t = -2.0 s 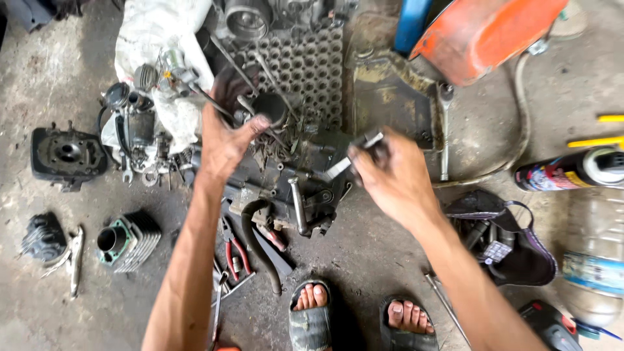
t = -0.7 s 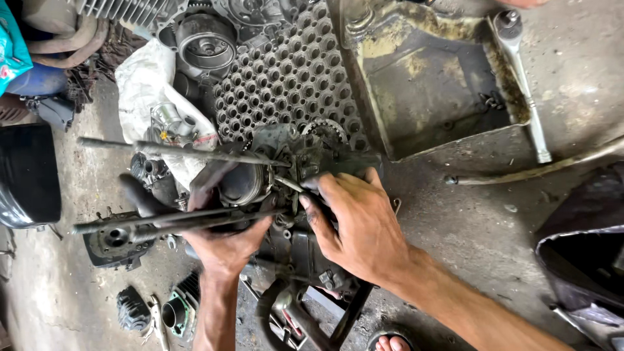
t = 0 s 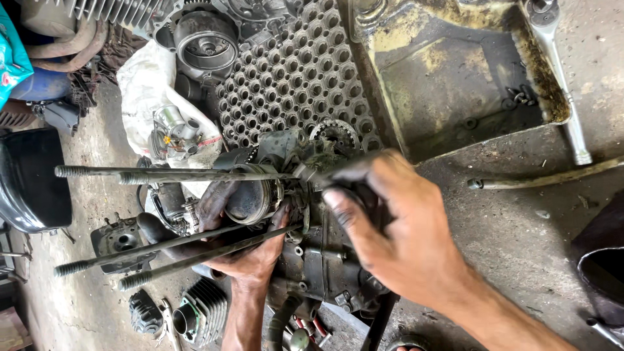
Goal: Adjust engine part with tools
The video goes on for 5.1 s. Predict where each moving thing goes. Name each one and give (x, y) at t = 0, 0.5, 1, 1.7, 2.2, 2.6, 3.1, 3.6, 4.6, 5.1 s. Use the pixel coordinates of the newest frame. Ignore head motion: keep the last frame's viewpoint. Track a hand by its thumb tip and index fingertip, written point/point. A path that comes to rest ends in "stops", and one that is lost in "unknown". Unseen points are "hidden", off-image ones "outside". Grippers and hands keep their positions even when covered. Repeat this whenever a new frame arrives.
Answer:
thin metal pick rod: (299, 198) (300, 204) (300, 207) (377, 169) (427, 199) (474, 228) (496, 239) stops
left hand: (283, 208)/(183, 236) (282, 211)/(165, 240) (286, 208)/(182, 231) (282, 211)/(181, 245) unknown
right hand: (332, 201)/(331, 186) (319, 227)/(312, 209) (313, 222)/(325, 218) (404, 195)/(414, 192) (500, 248)/(506, 230) outside outside outside unknown

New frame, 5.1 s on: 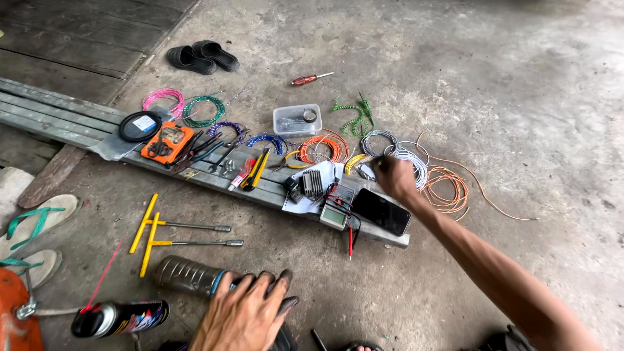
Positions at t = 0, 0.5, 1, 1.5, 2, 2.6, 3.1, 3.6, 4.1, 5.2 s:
small green screwdriver: (367, 110) (365, 104) (354, 89) (290, 93) (222, 155) outside outside outside outside hidden
left hand: (294, 306)/(288, 274) (351, 182)/(340, 174) (332, 164)/(324, 161) (303, 115)/(303, 121) (266, 193)/(252, 195) outside outside outside outside outside
right hand: (374, 166)/(371, 166) (372, 120)/(373, 126) (364, 109)/(368, 112) (339, 136)/(342, 133) (288, 173)/(272, 169) outside outside outside outside outside

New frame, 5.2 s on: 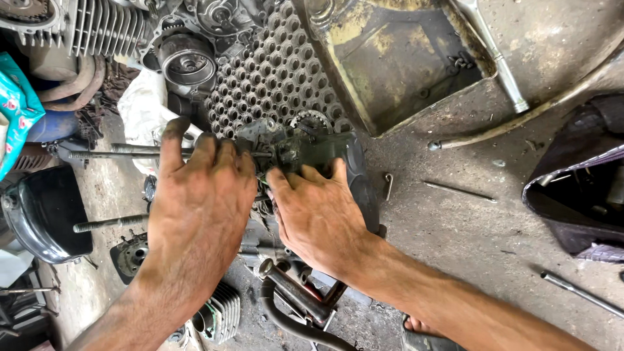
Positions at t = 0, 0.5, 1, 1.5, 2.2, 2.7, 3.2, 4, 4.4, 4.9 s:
left hand: (230, 201)/(230, 159) (227, 183)/(229, 177) (225, 196)/(240, 176) (220, 197)/(239, 174) (226, 193)/(238, 183) (226, 203)/(234, 181) (228, 197)/(238, 183) (229, 193)/(237, 186) (232, 190)/(239, 183) (236, 185)/(244, 188)
right hand: (280, 202)/(276, 181) (270, 200)/(274, 182) (279, 178)/(289, 180) (280, 197)/(286, 197) (272, 196)/(275, 187) (283, 195)/(277, 188) (282, 197)/(278, 195) (280, 200)/(279, 198) (281, 190)/(284, 209) (284, 194)/(286, 206)

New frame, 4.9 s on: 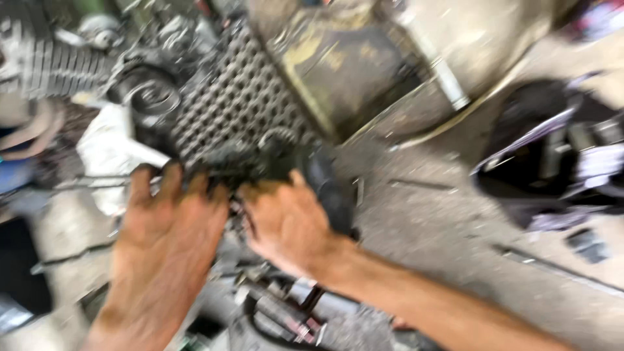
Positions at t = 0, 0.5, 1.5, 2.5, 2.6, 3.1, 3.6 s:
small green screwdriver: hidden (382, 186) (454, 36) (449, 32) (449, 31) (461, 57) (494, 164)
left hand: (204, 206)/(213, 208) (209, 219)/(210, 204) (251, 271)/(279, 219) (344, 206)/(362, 162) (344, 205)/(362, 163) (346, 186)/(348, 179) (262, 337)/(262, 312)
right hand: (253, 209)/(255, 220) (364, 192)/(369, 202) (463, 55)/(455, 22) (463, 54)/(450, 18) (471, 38)/(442, 13) (408, 96)/(417, 88) (486, 125)/(461, 130)

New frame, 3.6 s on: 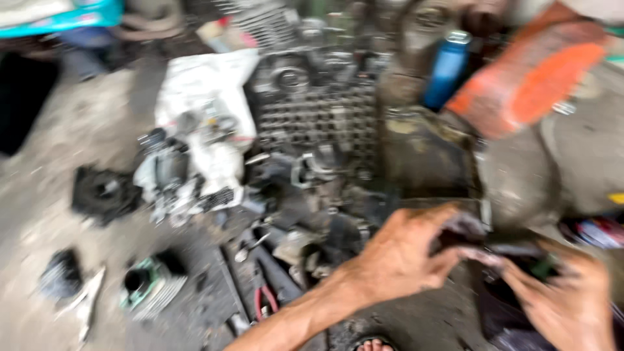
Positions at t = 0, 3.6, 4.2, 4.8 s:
small green screwdriver: (542, 265) hidden hidden (417, 281)
left hand: (466, 249)/(475, 237) (159, 208)/(164, 209) (338, 191)/(311, 150) (347, 183)/(317, 145)
right hand: (550, 241)/(532, 236) (416, 301)/(436, 294) (422, 261)/(430, 255) (416, 240)/(380, 227)

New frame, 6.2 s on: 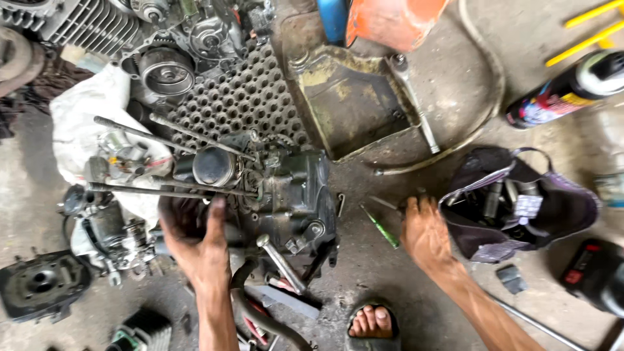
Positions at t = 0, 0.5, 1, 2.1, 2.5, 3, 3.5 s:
thin metal pick rod: (387, 204) (254, 261) (36, 302) hidden hidden hidden outside
left hand: (221, 204)/(172, 184) (286, 281)/(287, 242) (54, 309)/(72, 289) (228, 340)/(216, 338) (280, 311)/(280, 300) (287, 301)/(279, 285) outside
right hand: (406, 217)/(411, 203) (306, 282)/(312, 269) outside (186, 335)/(180, 318) (198, 320)/(191, 308) (225, 342)/(229, 347) (238, 340)/(245, 335)

